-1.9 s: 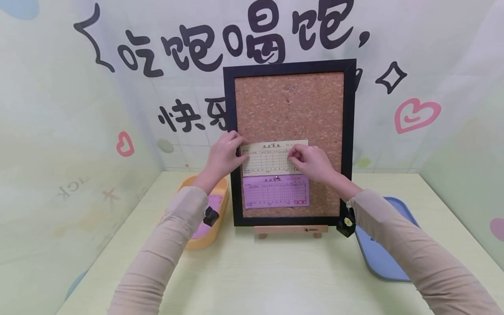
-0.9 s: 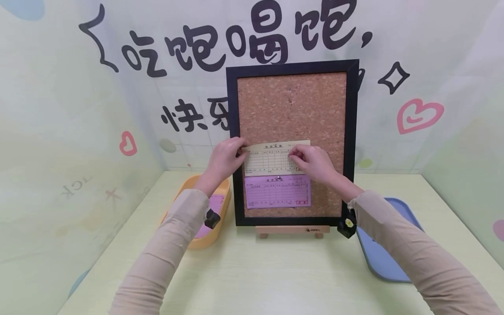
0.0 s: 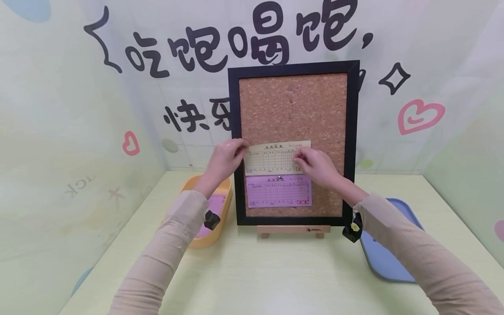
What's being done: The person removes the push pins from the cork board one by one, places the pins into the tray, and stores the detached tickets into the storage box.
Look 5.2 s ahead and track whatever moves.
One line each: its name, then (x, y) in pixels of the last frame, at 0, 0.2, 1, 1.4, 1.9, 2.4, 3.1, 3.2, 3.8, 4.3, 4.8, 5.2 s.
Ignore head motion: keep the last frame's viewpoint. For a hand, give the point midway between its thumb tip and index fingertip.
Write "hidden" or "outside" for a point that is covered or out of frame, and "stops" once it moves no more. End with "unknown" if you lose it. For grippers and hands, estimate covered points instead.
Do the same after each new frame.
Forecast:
cream paper ticket: (278, 157) (276, 155) (258, 161) (240, 165) (220, 181) (209, 191) (197, 199) (197, 200) (199, 202) (203, 207) (208, 212) (209, 213)
small metal push pin: (295, 157) (296, 161) (309, 178) (318, 190) (326, 200) (337, 207) (351, 218) (352, 219) (362, 225) (365, 229) (370, 239) (372, 242)
left hand: (241, 147) (239, 147) (220, 157) (200, 166) (181, 185) (171, 197) (162, 206) (162, 206) (167, 210) (175, 212) (184, 217) (189, 220)
right hand: (287, 160) (288, 164) (301, 181) (310, 193) (319, 203) (330, 209) (344, 220) (345, 220) (354, 225) (357, 230) (361, 239) (364, 243)

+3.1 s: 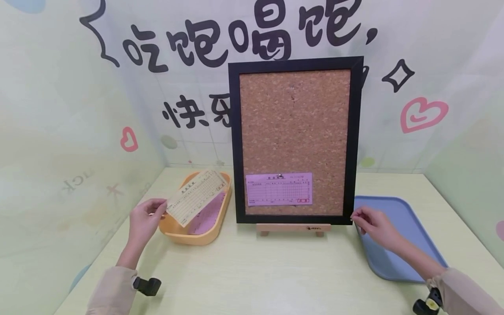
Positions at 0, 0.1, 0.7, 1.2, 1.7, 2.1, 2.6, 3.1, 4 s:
cream paper ticket: (196, 197) (196, 198) (198, 200) (203, 205) (207, 210) stops
small metal push pin: (352, 217) (353, 218) (363, 224) (365, 228) (371, 238) (372, 241) (372, 240) (374, 237) hidden
left hand: (161, 203) (160, 204) (166, 207) (174, 209) (183, 214) (188, 217) (187, 217) (187, 215) (229, 196)
right hand: (344, 219) (345, 219) (355, 225) (358, 229) (361, 238) (364, 242) (365, 242) (363, 239) (342, 224)

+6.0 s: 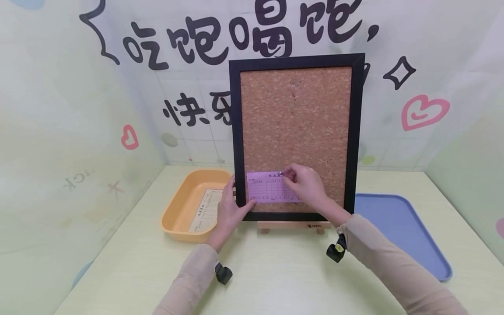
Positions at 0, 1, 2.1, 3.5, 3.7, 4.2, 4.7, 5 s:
small metal push pin: (282, 172) (281, 172) (280, 173) (281, 173) (281, 172) (282, 173) (287, 179) (291, 183)
right hand: (277, 177) (277, 174) (276, 174) (275, 175) (275, 176) (275, 176) (279, 183) (284, 187)

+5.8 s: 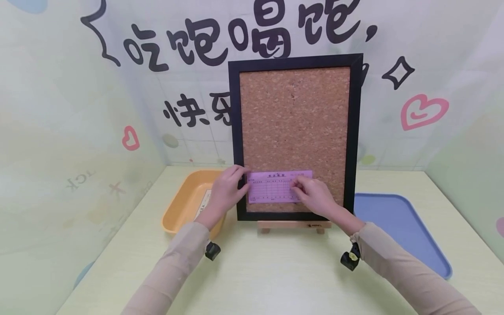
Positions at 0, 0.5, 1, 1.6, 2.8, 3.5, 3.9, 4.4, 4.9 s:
purple paper ticket: (280, 186) (280, 186) (280, 186) (280, 187) (278, 184) (238, 178) (209, 187) (192, 195) (197, 201)
small metal push pin: (291, 186) (292, 186) (291, 187) (291, 186) (297, 189) (342, 195) (358, 203) (368, 212) (373, 223)
left hand: (244, 177) (246, 178) (249, 177) (250, 180) (243, 179) (202, 184) (173, 194) (162, 203) (170, 207)
right hand: (285, 190) (285, 190) (285, 190) (285, 189) (290, 191) (334, 196) (349, 205) (359, 213) (365, 225)

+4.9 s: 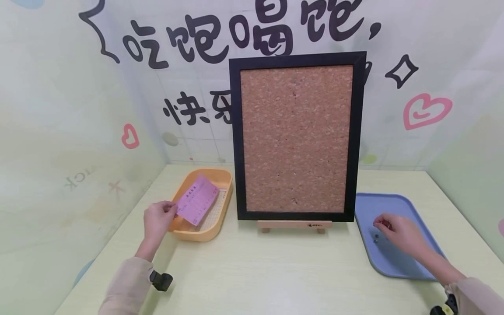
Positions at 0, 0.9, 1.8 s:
small metal push pin: (375, 223) (380, 235) hidden
left hand: (170, 206) (182, 211) unknown
right hand: (366, 225) (372, 236) unknown

